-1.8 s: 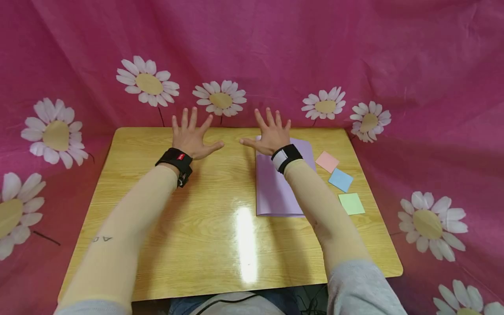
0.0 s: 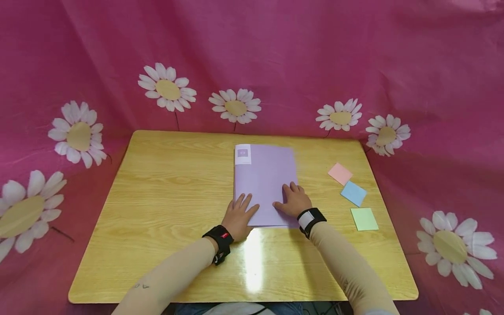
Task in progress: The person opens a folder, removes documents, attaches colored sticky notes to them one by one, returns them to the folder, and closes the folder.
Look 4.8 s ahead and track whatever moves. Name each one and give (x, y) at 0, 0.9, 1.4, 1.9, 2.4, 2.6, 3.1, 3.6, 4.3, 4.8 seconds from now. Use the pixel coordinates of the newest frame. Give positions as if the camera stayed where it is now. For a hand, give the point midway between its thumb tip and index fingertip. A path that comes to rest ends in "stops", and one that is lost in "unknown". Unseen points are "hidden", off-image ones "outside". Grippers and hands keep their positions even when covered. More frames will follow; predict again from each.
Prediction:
purple folder: (265, 184) (238, 184) (235, 182) (237, 181) (225, 183) (219, 189) (226, 193) stops
white printed documents: hidden hidden (263, 184) (263, 184) (250, 190) (255, 195) (259, 193) (264, 192) stops
left hand: (259, 213) (223, 212) (208, 208) (220, 210) (213, 207) (206, 208) (189, 214) (173, 209) (230, 209) unknown
right hand: (281, 193) (269, 188) (265, 186) (243, 196) (224, 194) (227, 200) unknown

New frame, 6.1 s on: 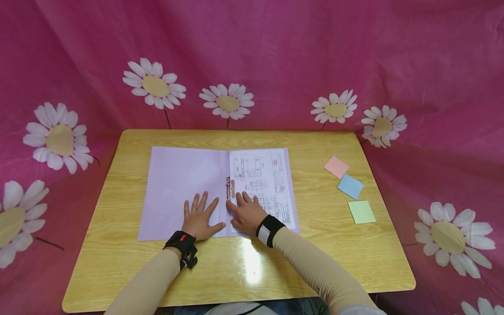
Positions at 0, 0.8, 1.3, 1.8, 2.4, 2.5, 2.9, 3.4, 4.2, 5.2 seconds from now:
purple folder: (222, 191) (221, 190) (221, 190) (219, 191) (218, 191) (217, 191) (214, 192) (212, 190) (205, 190) (183, 188)
left hand: (226, 208) (226, 208) (230, 209) (235, 210) (233, 210) (232, 211) (229, 214) (238, 217) (228, 216) (207, 214)

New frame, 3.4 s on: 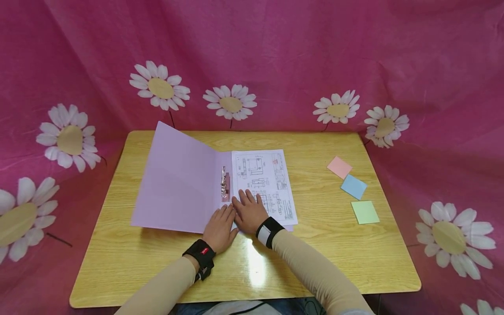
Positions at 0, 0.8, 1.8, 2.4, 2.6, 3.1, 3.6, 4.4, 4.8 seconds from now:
purple folder: (216, 190) (209, 190) (187, 188) (172, 185) (168, 185) (148, 184) stops
left hand: (241, 216) (231, 216) (210, 213) (196, 210) (192, 210) (173, 210) (192, 205) (246, 217) (245, 215)
right hand: (237, 203) (238, 205) (237, 205) (239, 204) (239, 204) (239, 204) (238, 204) (252, 202) (250, 205)

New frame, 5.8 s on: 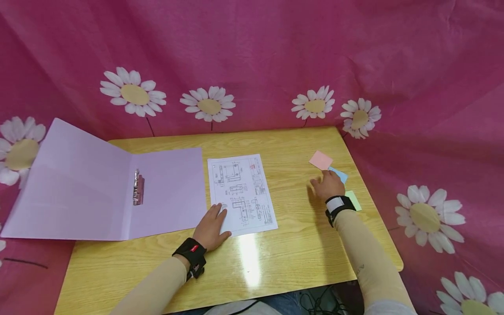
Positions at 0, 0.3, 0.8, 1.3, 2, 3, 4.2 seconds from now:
green sticky note pad: (353, 199) (349, 199) (343, 199) (338, 205) (297, 195) (237, 195) (225, 186)
right hand: (317, 175) (340, 186) (344, 193) (339, 194) (301, 184) (245, 184) (239, 189)

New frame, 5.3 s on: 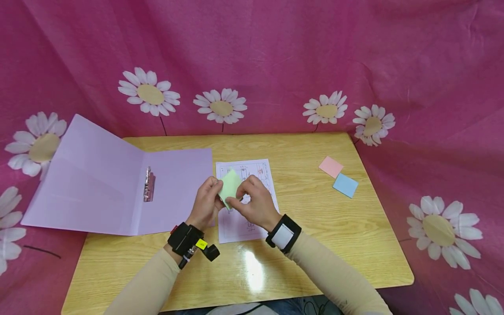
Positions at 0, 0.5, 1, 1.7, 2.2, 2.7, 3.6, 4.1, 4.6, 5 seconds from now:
green sticky note pad: (231, 188) (233, 190) (228, 192) (227, 199) (231, 201) (232, 208) (231, 206) (228, 205) (225, 203) (217, 199)
left hand: (226, 182) (228, 183) (228, 179) (230, 178) (240, 186) (238, 188) (234, 186) (230, 184) (230, 182) (231, 187)
right hand: (238, 197) (235, 203) (232, 193) (232, 194) (238, 192) (234, 195) (234, 198) (233, 199) (232, 197) (238, 185)

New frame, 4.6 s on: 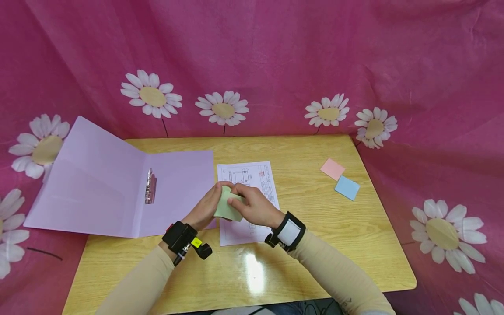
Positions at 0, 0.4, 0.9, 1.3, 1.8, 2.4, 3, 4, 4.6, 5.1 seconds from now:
purple folder: (141, 193) (141, 193) (141, 193) (142, 186) (141, 184) (138, 178) stops
green sticky note pad: (227, 205) (219, 201) (182, 232) (161, 243) (154, 233) stops
single green sticky note: (229, 203) (234, 197) (249, 186) (252, 187) (253, 185) (252, 186) (242, 184) (237, 181) (234, 183) (234, 184)
left hand: (232, 184) (232, 189) (196, 229) (179, 233) (168, 227) (165, 220) (240, 179) (231, 175) stops
right hand: (234, 199) (240, 188) (255, 178) (259, 178) (260, 177) (259, 178) (251, 177) (248, 174) stops

